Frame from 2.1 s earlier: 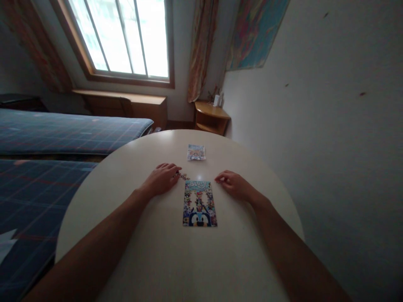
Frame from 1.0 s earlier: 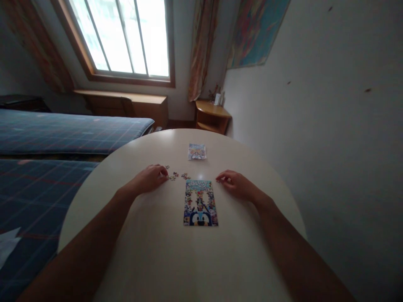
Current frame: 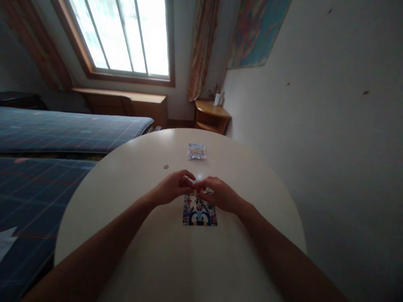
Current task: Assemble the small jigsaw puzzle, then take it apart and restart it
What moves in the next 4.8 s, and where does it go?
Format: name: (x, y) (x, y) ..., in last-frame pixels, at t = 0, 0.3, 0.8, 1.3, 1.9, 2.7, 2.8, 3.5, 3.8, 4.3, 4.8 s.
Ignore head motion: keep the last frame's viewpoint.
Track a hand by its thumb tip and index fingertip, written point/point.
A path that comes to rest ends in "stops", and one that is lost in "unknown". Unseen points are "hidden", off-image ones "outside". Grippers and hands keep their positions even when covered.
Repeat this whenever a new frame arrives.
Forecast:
small jigsaw piece: (166, 167) (166, 167) (166, 167) (166, 167) (166, 167) (166, 167) (166, 167) (169, 170) (191, 178) (199, 184) hidden
left hand: (195, 191)/(194, 183) (196, 189)/(194, 176) (185, 191)/(189, 182) (184, 194)/(188, 187) (185, 195)/(189, 188) (162, 170)/(164, 165) (163, 170)/(165, 166) (167, 169)/(167, 168) (191, 179)/(189, 179) (196, 190)/(196, 187) (193, 197)/(196, 191)
right hand: (198, 195)/(192, 188) (198, 196)/(194, 189) (198, 196)/(196, 190) (197, 195)/(194, 189) (196, 194)/(195, 188) (207, 189)/(197, 183) (210, 186)/(200, 181) (210, 185)/(200, 180) (199, 191)/(196, 180) (206, 187)/(201, 183) (208, 192)/(201, 191)

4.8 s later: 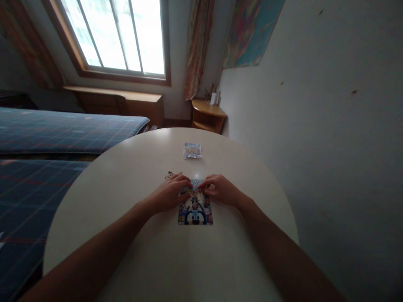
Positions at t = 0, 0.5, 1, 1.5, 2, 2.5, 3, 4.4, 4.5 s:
right hand: (204, 190)/(197, 190) (206, 191)/(195, 189) (204, 192)/(201, 191) (203, 190)/(196, 187) (198, 192)/(193, 190) (194, 193)/(190, 192) stops

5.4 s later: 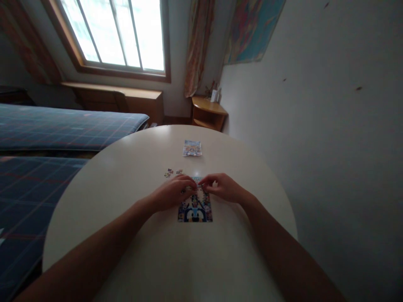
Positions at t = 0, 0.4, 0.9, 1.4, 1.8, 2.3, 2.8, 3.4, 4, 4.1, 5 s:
left hand: (194, 192)/(198, 191) (192, 198)/(197, 197) (192, 198)/(196, 197) (192, 198)/(195, 198) (192, 198)/(196, 198) (192, 198)/(194, 198) (192, 198)/(195, 198) (192, 198)/(196, 197) (192, 198)/(196, 197) (192, 199)/(195, 198) (197, 202)/(201, 193)

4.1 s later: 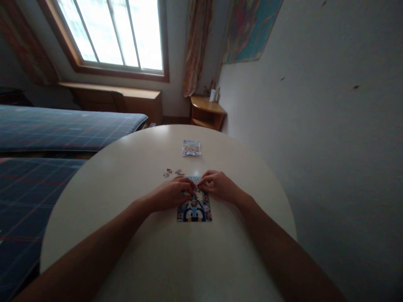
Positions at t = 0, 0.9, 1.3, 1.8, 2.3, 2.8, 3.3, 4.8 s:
left hand: (191, 198)/(195, 197) (196, 201)/(200, 192) (198, 204)/(202, 193) (202, 215)/(204, 190) (199, 212)/(200, 186) (186, 198)/(189, 181) (185, 192)/(189, 178) (192, 193)/(193, 177)
right hand: (201, 187)/(198, 187) (205, 184)/(203, 185) (212, 177)/(211, 177) (213, 177)/(211, 176) (210, 177)/(207, 175) (199, 187)/(198, 173) (197, 188)/(199, 175) (197, 188)/(202, 179)

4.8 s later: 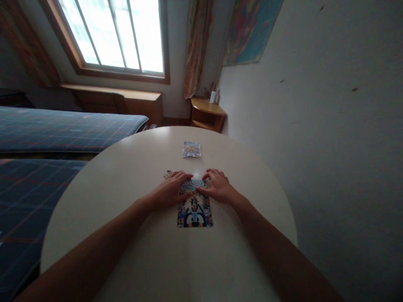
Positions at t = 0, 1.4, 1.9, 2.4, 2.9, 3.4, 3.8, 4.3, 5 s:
left hand: (192, 194)/(193, 179) (193, 192)/(194, 180) (187, 184)/(192, 176) (189, 182)/(193, 174) (190, 188)/(192, 181) (190, 190)/(191, 182) (190, 192)/(191, 183) (191, 195)/(193, 184) (195, 197)/(193, 187)
right hand: (197, 189)/(202, 180) (198, 196)/(201, 180) (197, 197)/(201, 182) (200, 185)/(202, 186) (201, 185)/(203, 188) (198, 197)/(198, 189) (197, 199)/(195, 189) (196, 200)/(196, 186) (197, 197)/(197, 185)

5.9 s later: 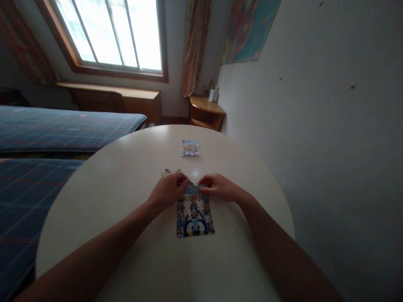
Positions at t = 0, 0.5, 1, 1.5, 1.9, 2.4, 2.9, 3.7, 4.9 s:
left hand: (188, 181)/(188, 184) (184, 178)/(184, 177) (183, 191)/(185, 185) (196, 228)/(198, 201) (199, 232)/(200, 202) (175, 195)/(181, 183) (173, 194)/(181, 182) (176, 194)/(181, 190) (173, 197)/(183, 190)
right hand: (199, 191)/(198, 188) (200, 189)/(199, 187) (202, 188)/(203, 188) (197, 183)/(197, 183) (197, 179)/(197, 180) (187, 190)/(187, 185) (184, 196)/(183, 189) (185, 197)/(182, 189) (189, 204)/(184, 195)

